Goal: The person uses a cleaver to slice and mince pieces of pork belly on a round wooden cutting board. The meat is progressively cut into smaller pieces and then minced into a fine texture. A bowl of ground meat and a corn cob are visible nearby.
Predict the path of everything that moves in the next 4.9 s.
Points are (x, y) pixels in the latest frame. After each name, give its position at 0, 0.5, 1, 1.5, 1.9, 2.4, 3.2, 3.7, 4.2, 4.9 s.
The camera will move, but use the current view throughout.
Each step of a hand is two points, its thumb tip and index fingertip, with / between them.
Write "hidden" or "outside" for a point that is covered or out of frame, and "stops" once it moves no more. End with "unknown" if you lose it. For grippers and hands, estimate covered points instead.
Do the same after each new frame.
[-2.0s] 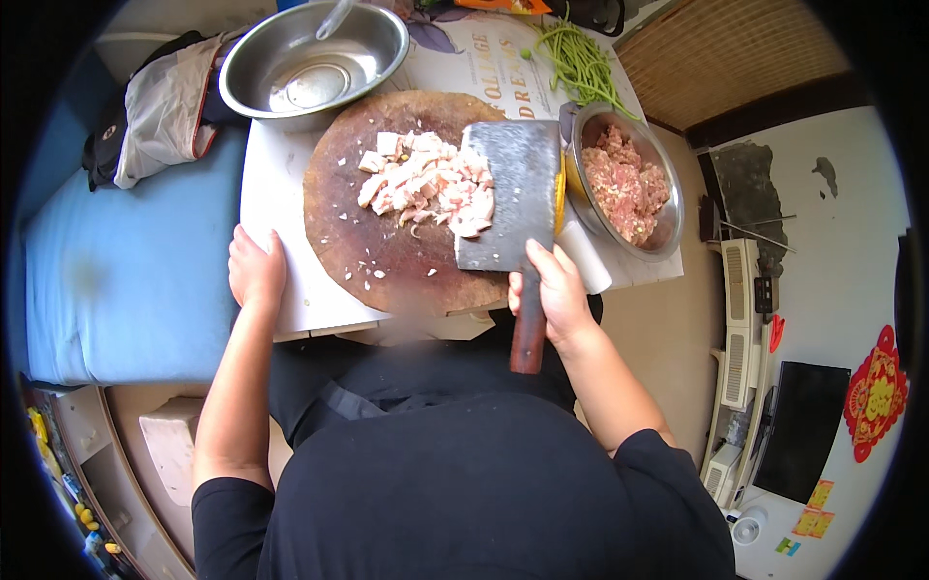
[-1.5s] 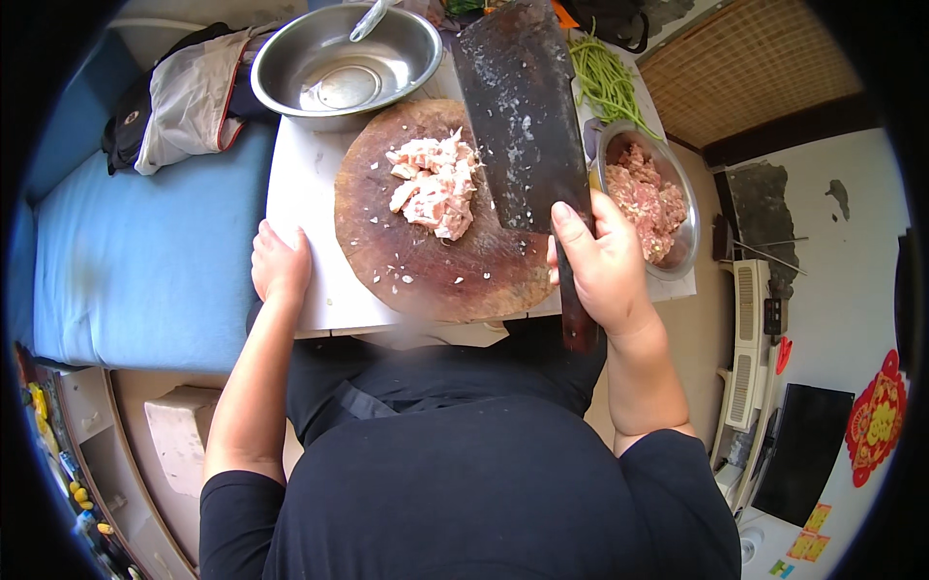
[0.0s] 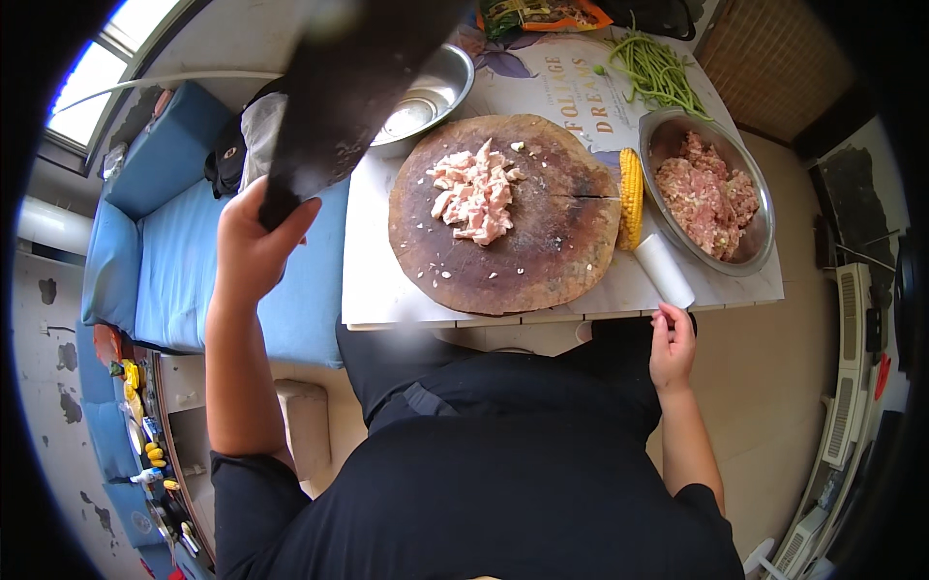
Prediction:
steel cleaver with wooden handle: (348, 101) (427, 102) (443, 131) (464, 197) (469, 207) (474, 189) (450, 162) (415, 122) (468, 185) (439, 125)
left hand: (317, 206)/(307, 201) (364, 174)/(358, 168) (394, 207)/(380, 213) (425, 254)/(413, 247) (425, 264)/(414, 254) (427, 247)/(417, 226) (414, 212)/(403, 214) (395, 189)/(387, 196) (433, 234)/(423, 235) (400, 192)/(401, 171)
right hand: (659, 318)/(659, 307) (660, 329)/(663, 325) stops

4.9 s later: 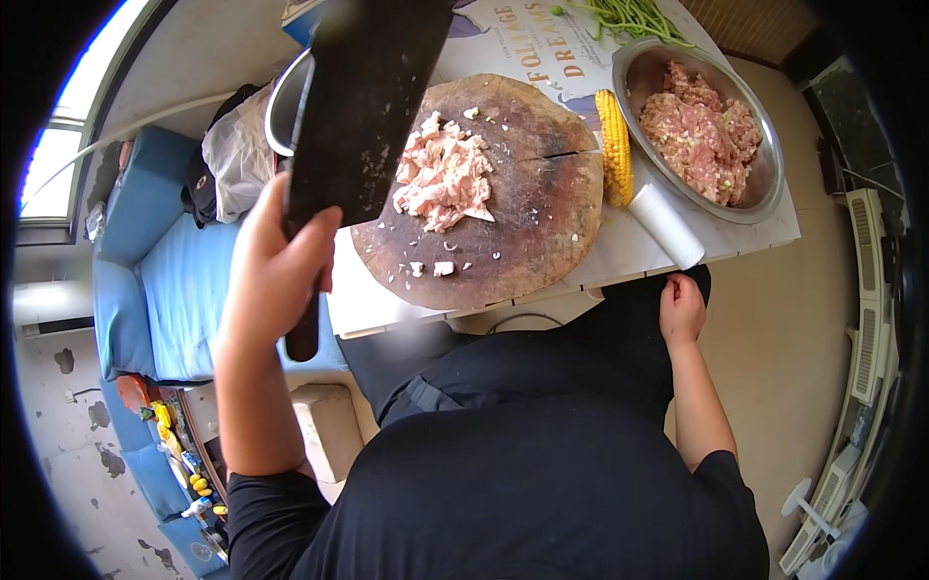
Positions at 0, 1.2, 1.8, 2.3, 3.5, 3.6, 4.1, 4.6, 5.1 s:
steel cleaver with wooden handle: (357, 123) (376, 147) (403, 162) (367, 128) (355, 143) (334, 126) (402, 156) (411, 159) (397, 136)
left hand: (331, 212)/(331, 185) (360, 227)/(351, 205) (374, 232)/(354, 192) (345, 208)/(333, 175) (322, 217)/(316, 224) (309, 202)/(305, 209) (368, 225)/(361, 228) (379, 226)/(366, 201) (364, 215)/(352, 182)

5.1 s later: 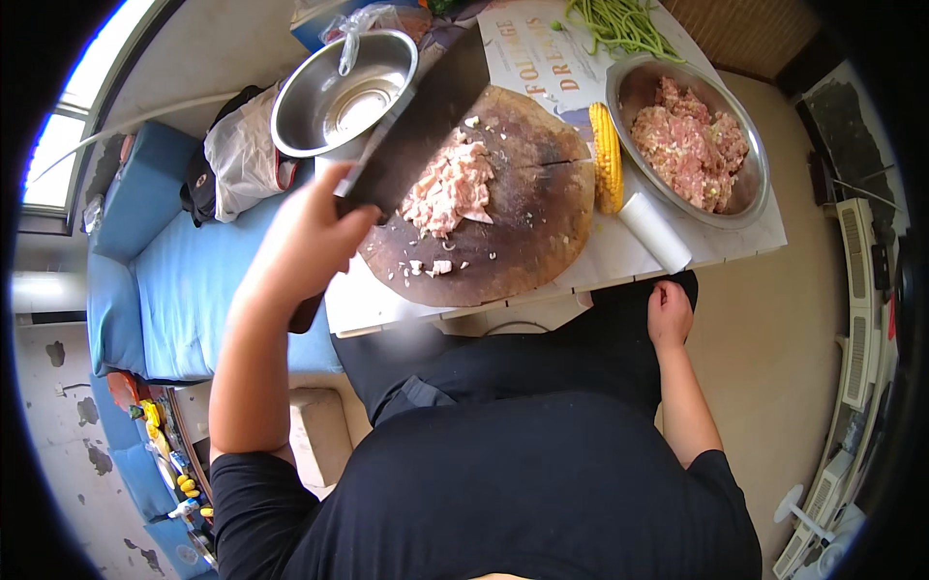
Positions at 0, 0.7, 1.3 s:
steel cleaver with wooden handle: (406, 139) (425, 172) (395, 130)
left hand: (373, 211)/(361, 180) (386, 231)/(378, 204) (361, 205)/(355, 175)

